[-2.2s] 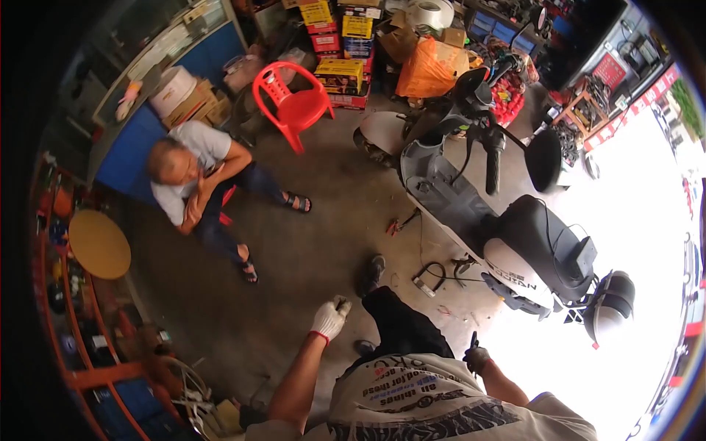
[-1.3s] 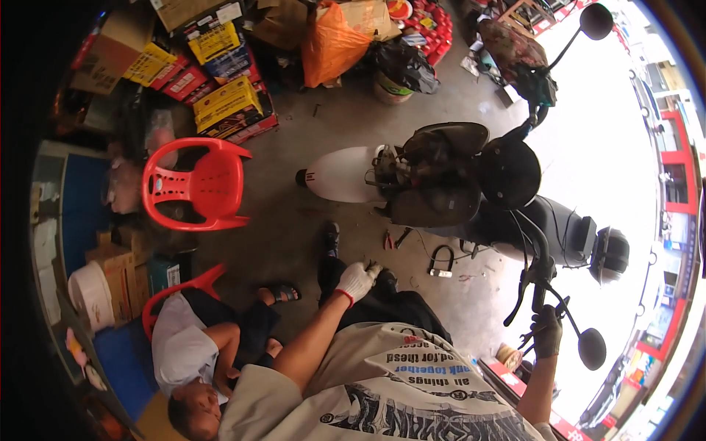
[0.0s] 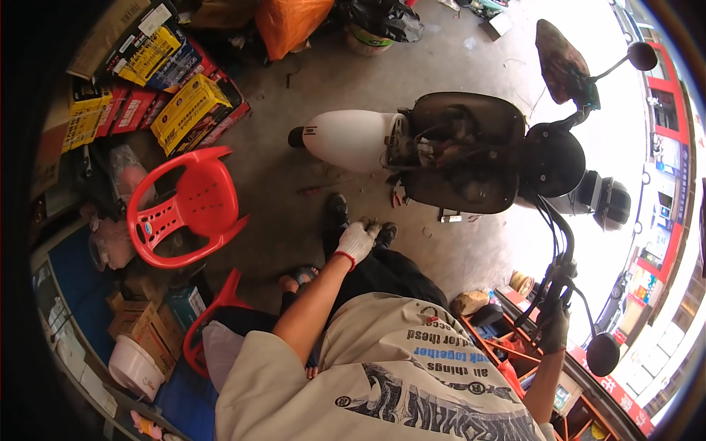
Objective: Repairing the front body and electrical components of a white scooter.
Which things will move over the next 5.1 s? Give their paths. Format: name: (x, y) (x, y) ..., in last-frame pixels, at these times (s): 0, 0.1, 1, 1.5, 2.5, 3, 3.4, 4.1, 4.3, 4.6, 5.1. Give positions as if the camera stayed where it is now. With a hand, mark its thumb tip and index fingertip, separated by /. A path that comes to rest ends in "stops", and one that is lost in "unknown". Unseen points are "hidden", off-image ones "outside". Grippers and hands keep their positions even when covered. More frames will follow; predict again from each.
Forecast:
orange-handled combination pliers: hidden hidden hidden hidden hidden hidden (519, 342) (525, 335) (526, 335) (528, 329) (532, 318)
left hand: (379, 226)/(376, 228) (379, 225)/(375, 227) (380, 222)/(378, 227) (376, 232)/(374, 237) (367, 235)/(366, 240) (363, 186)/(351, 165) (373, 195)/(364, 173) (368, 189)/(361, 174) (370, 192)/(365, 177) (379, 204)/(376, 195) (373, 207)/(367, 201)
right hand: (562, 297)/(553, 293) (560, 300)/(552, 296) (559, 300)/(552, 299) (557, 307)/(552, 301) (551, 330)/(548, 325) (550, 331)/(551, 320) (551, 328)/(551, 319) (554, 313)/(551, 309) (554, 310)/(552, 306) (554, 304)/(549, 301) (553, 300)/(548, 295)

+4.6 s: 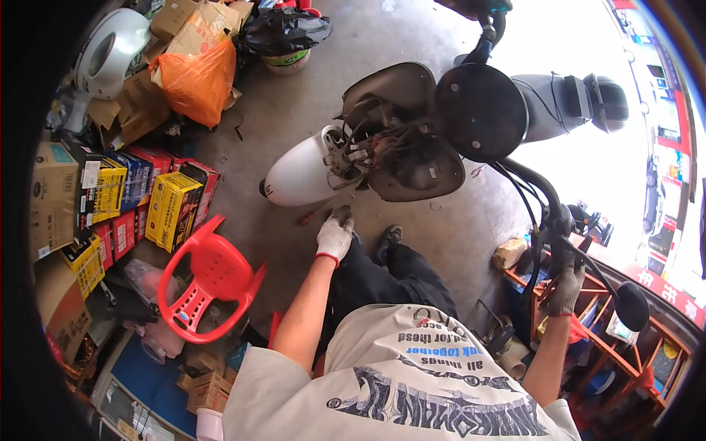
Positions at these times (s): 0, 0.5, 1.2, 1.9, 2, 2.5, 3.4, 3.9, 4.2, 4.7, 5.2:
orange-handled combination pliers: (550, 289) (551, 274) (561, 258) (558, 252) (556, 248) (557, 252) (496, 295) (486, 298) (486, 300) (482, 312) (492, 301)
left hand: (350, 220)/(346, 211) (346, 225)/(341, 219) (354, 232)/(345, 224) (391, 244)/(386, 231) (396, 240)/(394, 227) (404, 235)/(404, 224) (367, 228)/(367, 216) (397, 227)/(404, 220) (398, 233)/(401, 223) (394, 233)/(399, 224) (436, 259)/(439, 249)
right hand: (571, 253)/(566, 249) (568, 248)/(563, 243) (564, 243)/(554, 243) (561, 239)/(552, 237) (557, 236)/(549, 232) (563, 237)/(555, 235) (515, 280)/(506, 279) (503, 283)/(496, 283) (501, 286)/(496, 286) (493, 298)/(489, 300) (501, 290)/(498, 289)

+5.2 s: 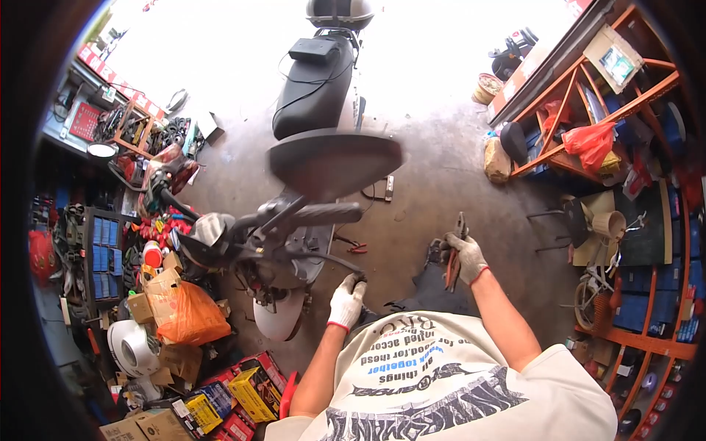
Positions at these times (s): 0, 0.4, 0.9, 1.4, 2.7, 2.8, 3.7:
orange-handled combination pliers: (456, 251) (467, 190) (471, 145) (458, 106) (394, 133) (386, 129) (366, 132)
silver open-end wrench: hidden hidden (464, 152) (429, 106) (377, 138) (374, 139) (361, 134)
left hand: (361, 284)/(362, 274) (458, 203)/(452, 206) (468, 150)/(467, 159) (434, 110)/(437, 114) (378, 136)/(380, 137) (376, 137)/(376, 139) (363, 131)/(361, 133)
right hand: (450, 235)/(449, 238) (465, 182)/(457, 178) (467, 144)/(459, 145) (452, 103)/(449, 107) (393, 134)/(390, 136) (387, 130)/(383, 133) (376, 134)/(367, 133)

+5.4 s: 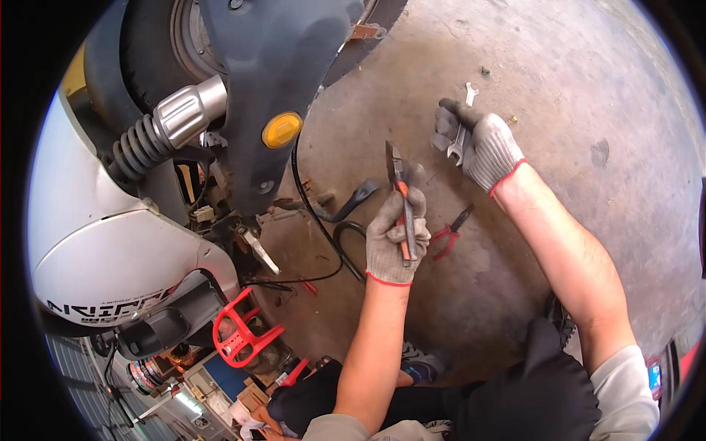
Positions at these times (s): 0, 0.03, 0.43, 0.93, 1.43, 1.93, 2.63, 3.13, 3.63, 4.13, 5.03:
orange-handled combination pliers: (400, 196) (399, 196) (366, 154) (358, 142) (361, 136) (354, 137) (357, 133) (359, 129) (356, 129) (349, 132) (347, 135)
silver open-end wrench: (463, 122) (465, 119) (419, 110) (388, 113) (412, 147) (399, 139) (388, 130) (389, 128) (426, 111) (360, 106) (353, 108)
left hand: (393, 191)/(408, 170) (390, 190)/(403, 168) (387, 162)/(374, 135) (385, 155)/(366, 127) (389, 153)/(374, 135) (394, 159)/(381, 146) (400, 134)/(387, 133) (390, 128)/(376, 127) (367, 114)/(374, 120) (371, 123)/(378, 126) (361, 130)/(373, 128)
right hand: (466, 100)/(449, 96) (464, 101)/(447, 98) (420, 121)/(409, 118) (399, 127)/(392, 115) (406, 166)/(415, 168) (398, 153)/(404, 150) (399, 148)/(392, 143) (395, 145)/(395, 142) (417, 126)/(416, 124) (379, 120)/(381, 117) (369, 124)/(368, 114)

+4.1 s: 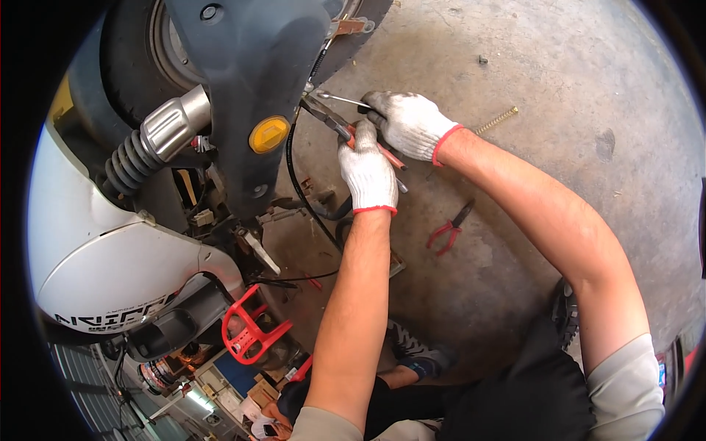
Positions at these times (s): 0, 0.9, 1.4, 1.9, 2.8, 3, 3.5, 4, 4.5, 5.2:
orange-handled combination pliers: (344, 130) (343, 133) (345, 134) (341, 134) (344, 133) (344, 133) (344, 135) (346, 127) (337, 123) (368, 141)
silver open-end wrench: (355, 103) (348, 104) (365, 106) (350, 102) (351, 106) (350, 105) (349, 106) (348, 105) (332, 102) (371, 112)
left hand: (366, 119)/(373, 122) (356, 127)/(369, 124) (367, 129)/(368, 129) (365, 129)/(364, 131) (367, 129)/(370, 127) (369, 128)/(370, 127) (367, 132)/(364, 131) (355, 124)/(368, 119) (346, 122)/(372, 100) (371, 156)/(378, 151)
right hand: (375, 116)/(377, 113) (364, 121)/(363, 111) (387, 117)/(376, 102) (376, 113)/(359, 94) (375, 114)/(363, 101) (375, 113)/(361, 98) (370, 116)/(357, 104) (364, 126)/(373, 117) (358, 125)/(364, 117) (387, 138)/(388, 121)

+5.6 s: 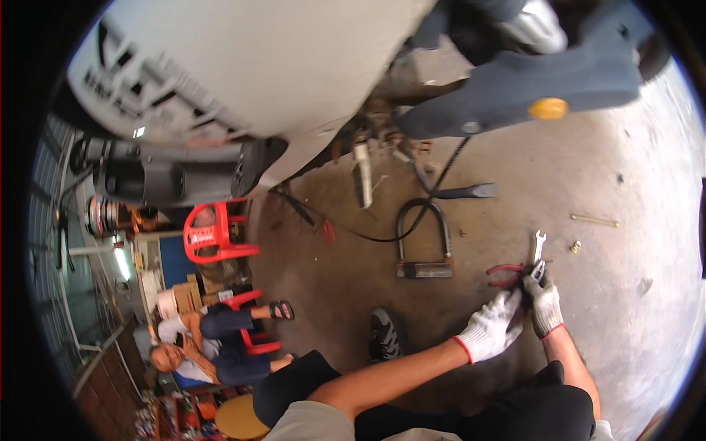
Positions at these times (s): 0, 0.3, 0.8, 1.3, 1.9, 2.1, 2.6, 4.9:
orange-handled combination pliers: (533, 284) (527, 317) (508, 309) (508, 309) (508, 309) (508, 309) (508, 309) hidden
silver open-end wrench: (537, 254) (516, 278) (493, 290) (493, 290) (493, 290) (493, 290) (493, 290) hidden
black brake cable: (392, 239) (392, 239) (392, 239) (385, 260) (345, 263) (324, 225) (340, 161) (332, 234)
left hand: (511, 321)/(512, 293) (414, 313)/(420, 296) (318, 262)/(321, 250) (355, 260)/(357, 242) (297, 271)/(294, 263) (277, 251)/(279, 249) (307, 189)/(311, 187) (248, 258)/(255, 252)
right hand: (523, 279)/(526, 273) (525, 298)/(531, 283) (480, 226)/(488, 225) (416, 193)/(423, 189) (369, 181)/(374, 193) (352, 149)/(355, 162) (342, 159)/(356, 152) (429, 159)/(428, 174)

